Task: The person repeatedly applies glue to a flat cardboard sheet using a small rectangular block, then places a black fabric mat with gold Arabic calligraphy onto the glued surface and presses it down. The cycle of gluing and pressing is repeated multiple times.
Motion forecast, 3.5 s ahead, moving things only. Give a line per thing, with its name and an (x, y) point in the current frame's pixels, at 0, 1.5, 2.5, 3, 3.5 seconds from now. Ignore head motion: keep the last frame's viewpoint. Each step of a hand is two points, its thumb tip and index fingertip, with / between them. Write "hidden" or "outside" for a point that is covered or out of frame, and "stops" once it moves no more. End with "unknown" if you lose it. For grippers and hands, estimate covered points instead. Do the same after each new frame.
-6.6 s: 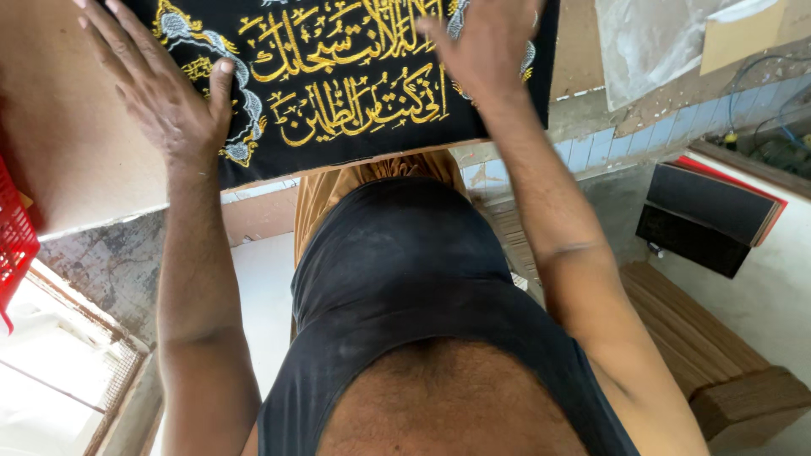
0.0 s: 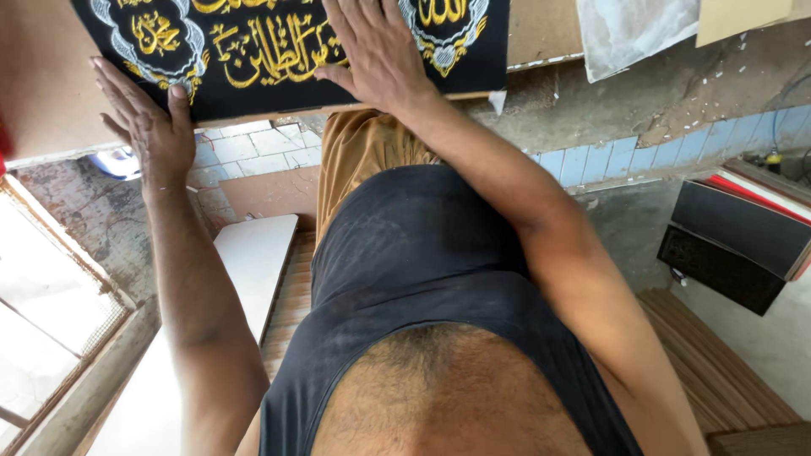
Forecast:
black calligraphy mat on backing board: (298, 32) (330, 82) hidden hidden hidden
left hand: (178, 87)/(104, 64) (307, 170)/(301, 159) unknown

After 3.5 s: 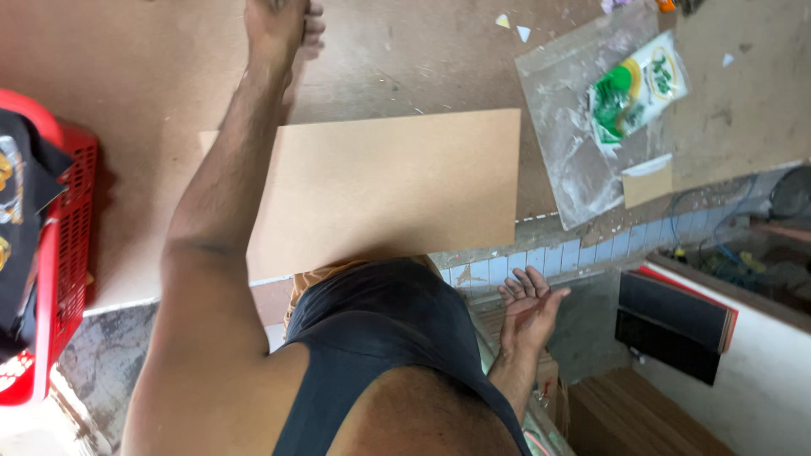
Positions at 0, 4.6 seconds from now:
large plain cardboard sheet: (367, 190) (391, 207)
small rectangular glue spreader card: (648, 181) (570, 235)
left hand: outside/(318, 18) (306, 179)/(311, 154)
right hand: (569, 288)/(528, 266) (634, 262)/(628, 247)

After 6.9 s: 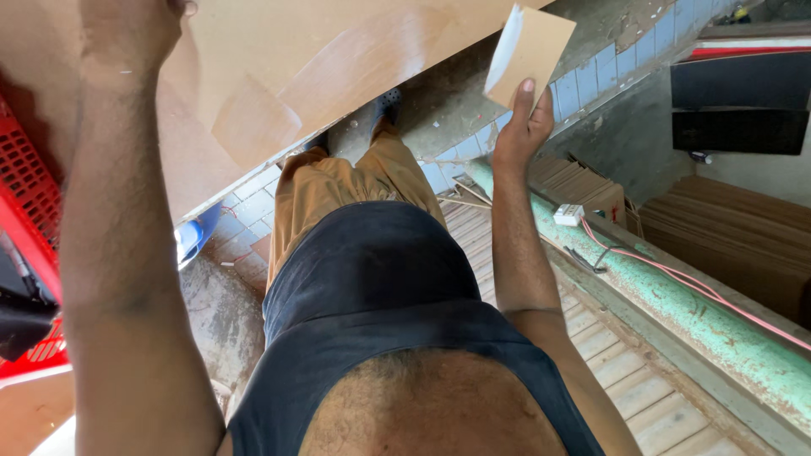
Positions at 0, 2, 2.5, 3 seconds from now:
small rectangular glue spreader card: (530, 57) (207, 113) (293, 124) (416, 76)
right hand: (526, 85)/(518, 71) (238, 148)/(229, 132) (309, 146)/(304, 138) (423, 98)/(420, 84)

